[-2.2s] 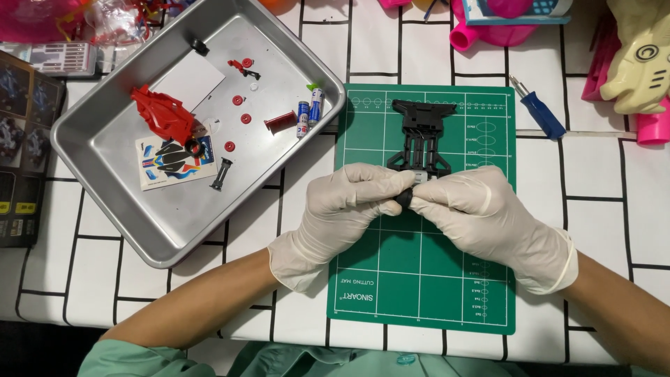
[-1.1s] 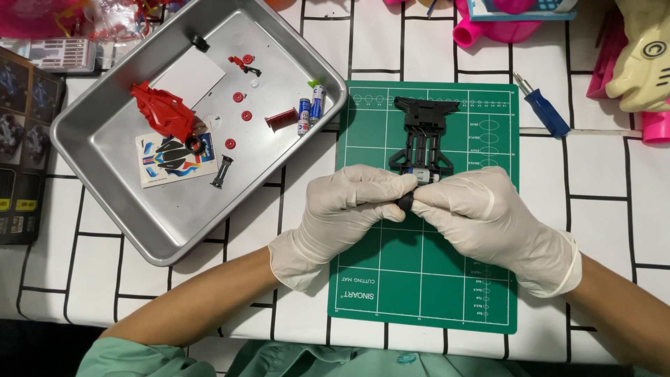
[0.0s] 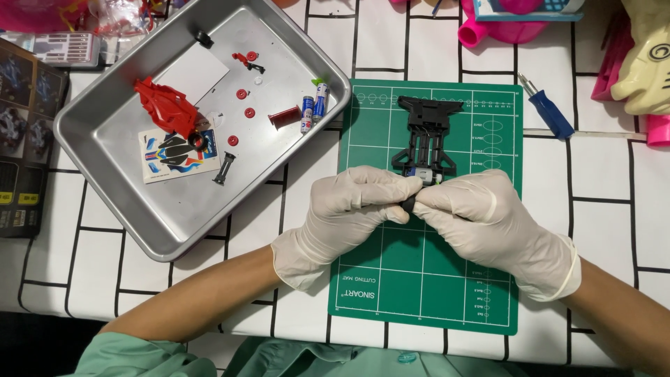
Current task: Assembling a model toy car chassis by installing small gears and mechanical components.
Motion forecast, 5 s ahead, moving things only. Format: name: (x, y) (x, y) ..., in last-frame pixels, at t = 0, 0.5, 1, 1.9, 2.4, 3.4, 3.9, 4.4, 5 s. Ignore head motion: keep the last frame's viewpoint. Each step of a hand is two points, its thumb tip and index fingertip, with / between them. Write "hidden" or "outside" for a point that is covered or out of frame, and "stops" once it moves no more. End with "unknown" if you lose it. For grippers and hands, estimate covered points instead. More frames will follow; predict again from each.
black toy wheel: (408, 203) (410, 203) (406, 192) (407, 194) (410, 196) (410, 196) (466, 166) (487, 161) (487, 160)
black toy wheel: (204, 40) (204, 40) (204, 40) (204, 40) (204, 40) (204, 40) (208, 42) (210, 43) (360, 152)
thin metal axle: hidden hidden hidden hidden hidden (423, 193) (513, 133) (523, 126) (489, 129)
left hand: (412, 219)/(418, 182) (408, 213)/(411, 164) (408, 202)/(409, 163) (407, 198)/(413, 163) (411, 208)/(411, 169) (417, 216)/(411, 178) (253, 70)/(237, 49) (196, 67)/(223, 62) (362, 159)/(370, 132)
right hand: (419, 196)/(413, 216) (431, 207)/(417, 219) (425, 192)/(409, 191) (428, 192)/(409, 189) (432, 196)/(414, 190) (429, 196)/(428, 183) (479, 148)/(461, 148) (496, 142)/(477, 138) (486, 148)/(474, 135)

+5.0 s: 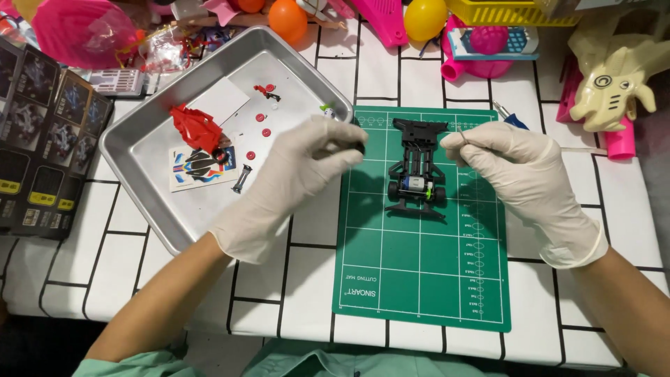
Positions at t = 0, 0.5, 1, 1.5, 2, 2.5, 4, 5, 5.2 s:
black toy wheel: (358, 149) (387, 168) (392, 172) (392, 177) (394, 178) (401, 186) hidden hidden (400, 197)
thin metal axle: (462, 136) (433, 162) (407, 186) (405, 186) (405, 189) (414, 199) hidden hidden hidden
left hand: (360, 160)/(366, 138) (387, 181)/(388, 166) (389, 189)/(396, 167) (390, 194)/(396, 170) (393, 196)/(398, 173) (401, 208)/(403, 179) (407, 222)/(417, 197) (399, 222)/(412, 199) (402, 224)/(403, 190)
right hand: (461, 151)/(450, 141) (437, 190)/(426, 172) (430, 195)/(418, 180) (431, 195)/(418, 183) (428, 198)/(416, 184) (427, 202)/(419, 193) (423, 213)/(412, 211) (421, 212)/(409, 215) (415, 212)/(413, 204)

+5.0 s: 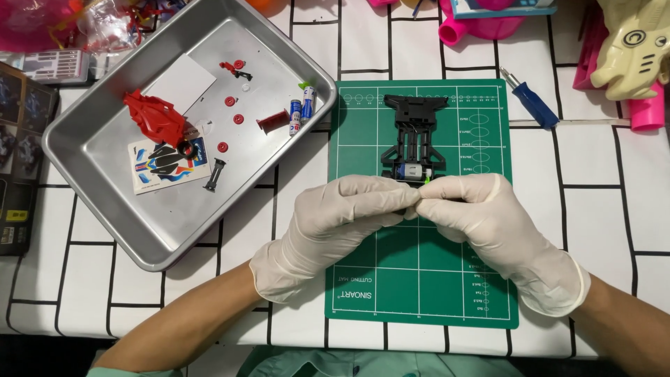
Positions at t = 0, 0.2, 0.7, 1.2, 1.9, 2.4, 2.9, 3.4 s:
left hand: (397, 223)/(411, 196) (401, 227)/(401, 188) (394, 234)/(403, 194) (395, 218)/(408, 192) (400, 234)/(401, 191) (399, 245)/(395, 196) (401, 234)/(401, 193) (398, 231)/(401, 190)
right hand: (422, 207)/(408, 210) (415, 211)/(413, 202) (413, 209)/(413, 204) (415, 208)/(411, 221) (416, 212)/(413, 231) (419, 211)/(416, 218) (414, 211)/(410, 225) (418, 206)/(418, 213)

